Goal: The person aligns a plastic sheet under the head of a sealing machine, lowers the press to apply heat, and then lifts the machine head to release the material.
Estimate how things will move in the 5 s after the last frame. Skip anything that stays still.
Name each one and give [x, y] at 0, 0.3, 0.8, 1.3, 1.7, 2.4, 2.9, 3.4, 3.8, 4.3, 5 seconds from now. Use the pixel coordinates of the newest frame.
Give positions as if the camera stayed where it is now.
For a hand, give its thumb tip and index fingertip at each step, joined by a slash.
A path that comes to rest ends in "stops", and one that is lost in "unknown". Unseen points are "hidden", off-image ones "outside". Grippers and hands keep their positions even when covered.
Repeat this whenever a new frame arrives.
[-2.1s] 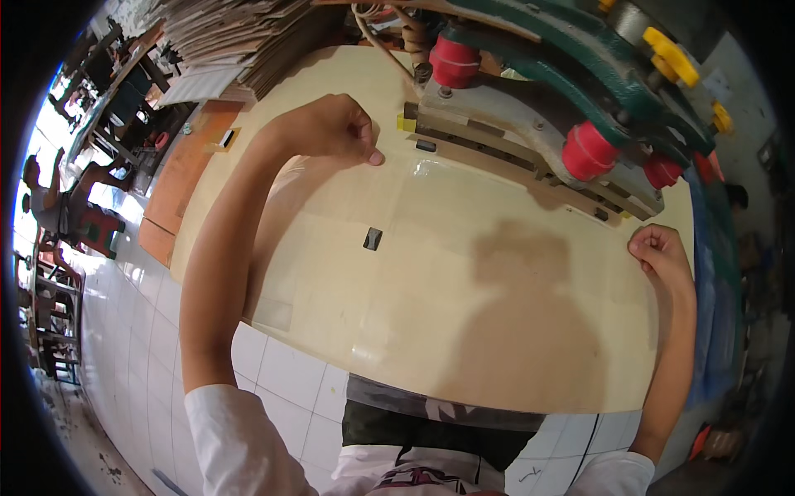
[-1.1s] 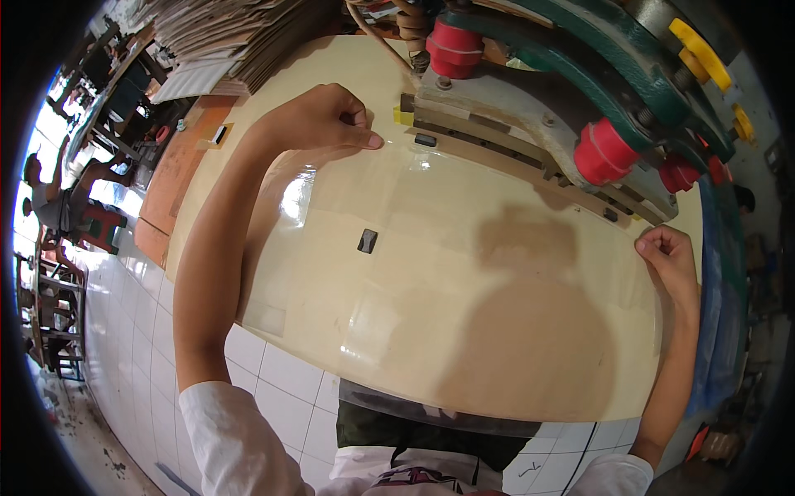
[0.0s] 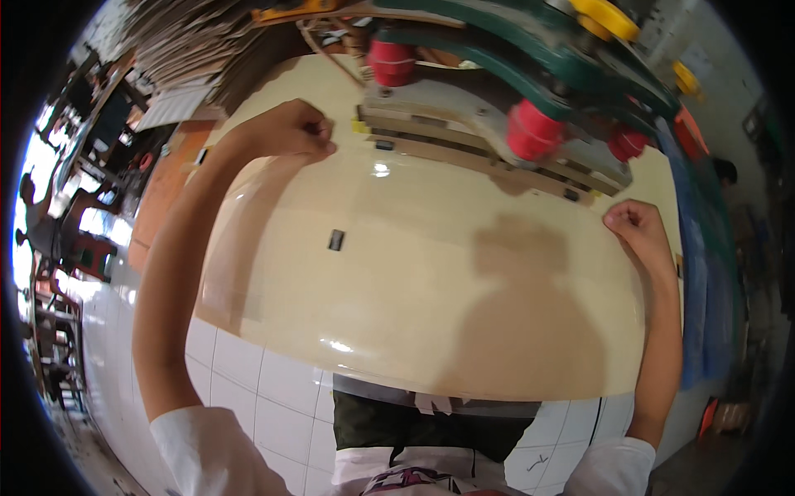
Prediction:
clear plastic sheet: [429, 273] [452, 275] [453, 278] [452, 278] [449, 276] [425, 276] [426, 276] [426, 276] [428, 276] [429, 278] [456, 282]

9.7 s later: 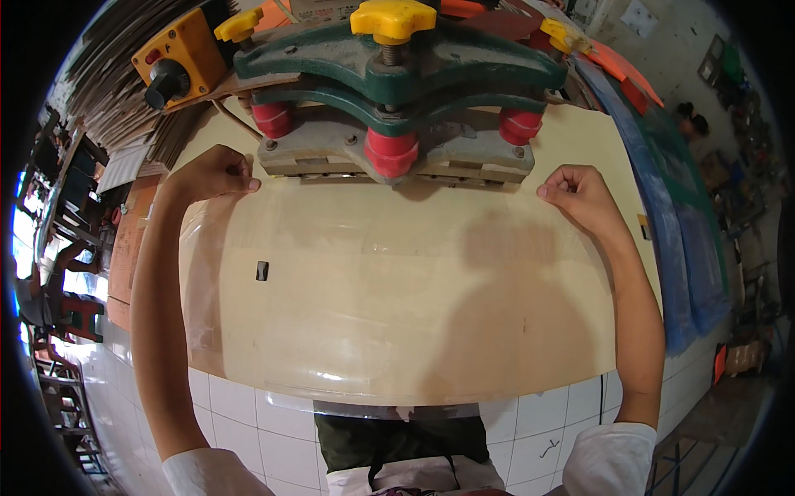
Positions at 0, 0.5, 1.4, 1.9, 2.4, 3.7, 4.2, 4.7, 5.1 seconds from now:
clear plastic sheet: [395, 294] [396, 292] [383, 290] [383, 290] [384, 291] [375, 322] stops
left hand: [258, 187]/[237, 188] [258, 186]/[237, 188] [264, 187]/[246, 189] [266, 186]/[247, 187] [261, 174]/[249, 171] [133, 259]/[148, 277] stops
right hand: [540, 192]/[550, 196] [540, 191]/[550, 195] [545, 189]/[554, 192] [546, 188]/[554, 192] [550, 183]/[555, 188] [650, 287]/[641, 303] stops

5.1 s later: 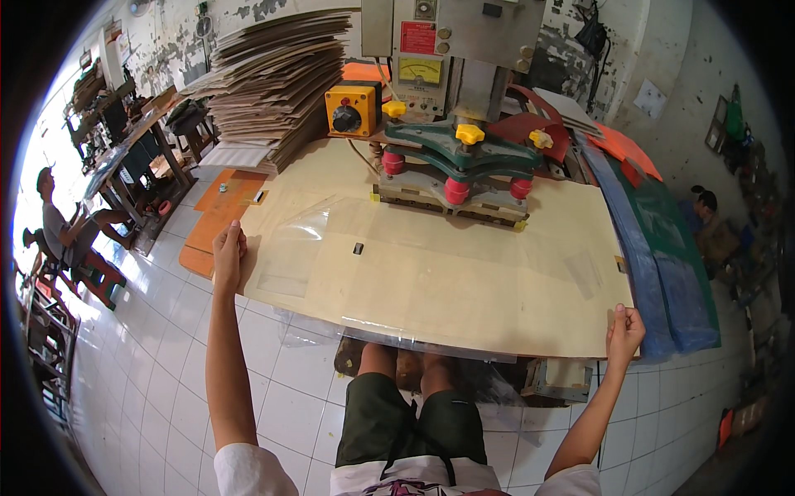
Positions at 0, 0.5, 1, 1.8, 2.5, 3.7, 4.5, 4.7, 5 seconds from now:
clear plastic sheet: [426, 294] [422, 292] [419, 290] [398, 294] [406, 297] [480, 316] [471, 335] [468, 370] [460, 403]
left hand: [234, 221]/[241, 240] [237, 220]/[242, 240] [239, 222]/[243, 243] [238, 223]/[243, 244] [238, 223]/[242, 243] [407, 259]/[392, 265] [398, 286]/[392, 280] [415, 306]/[408, 302] [489, 360]/[495, 354]
right hand: [621, 304]/[617, 319] [614, 295]/[617, 303] [581, 262]/[597, 240] [591, 358]/[591, 362] [505, 283]/[515, 258] [619, 267]/[618, 277] [619, 276]/[617, 294] [600, 383]/[586, 383] [504, 385]/[497, 390]

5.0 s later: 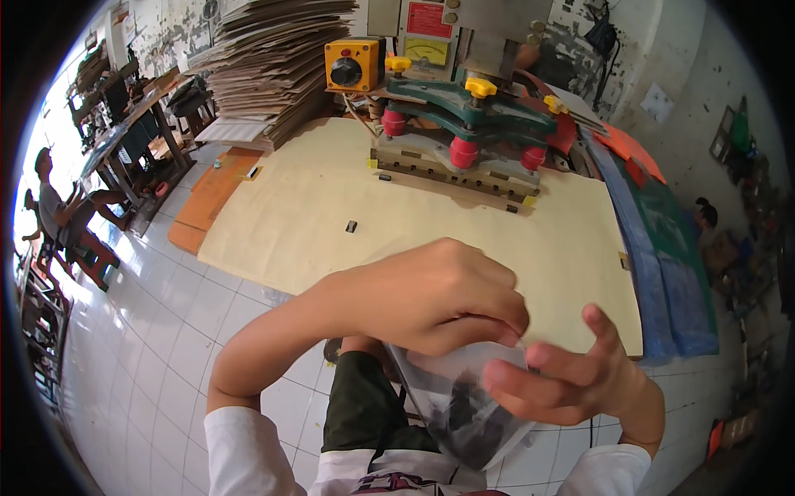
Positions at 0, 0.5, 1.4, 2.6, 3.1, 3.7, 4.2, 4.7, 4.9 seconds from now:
clear plastic sheet: [466, 391] [521, 363] [493, 307] [475, 259] [477, 268] [472, 267] [477, 260] [471, 266] [458, 297]
left hand: [502, 340]/[509, 333] [527, 317]/[544, 275] [411, 256]/[398, 250] [375, 172]/[373, 176] [395, 190]/[399, 184] [391, 176]/[397, 174] [369, 167]/[386, 154] [353, 180]/[376, 164] [374, 224]/[381, 210]
right hand: [516, 372]/[508, 376] [611, 302]/[611, 299] [612, 254]/[614, 256] [623, 210]/[617, 216] [647, 208]/[642, 215] [650, 211]/[645, 223] [646, 215]/[638, 217] [629, 235]/[625, 229] [580, 263]/[577, 256]

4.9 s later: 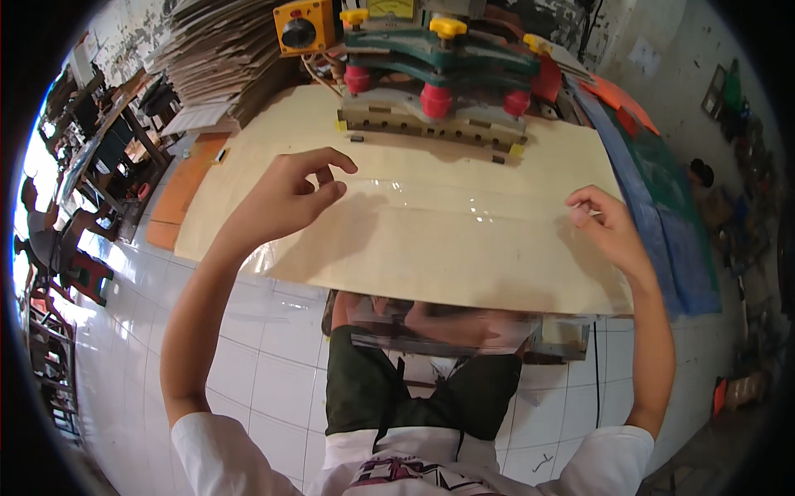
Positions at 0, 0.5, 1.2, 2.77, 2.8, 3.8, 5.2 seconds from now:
clear plastic sheet: [441, 260] [446, 276] [415, 274] [417, 290] [418, 290] [420, 251] [401, 232]
left hand: [338, 190]/[346, 174] [352, 264]/[353, 248] [221, 255]/[243, 234] [292, 288]/[303, 278] [288, 286]/[298, 276] [305, 164]/[296, 167] [313, 188]/[307, 162]
right hand: [575, 214]/[571, 207] [545, 266]/[539, 252] [595, 272]/[563, 251] [587, 316]/[584, 296] [593, 312]/[590, 296] [572, 203]/[576, 206] [502, 208]/[505, 185]

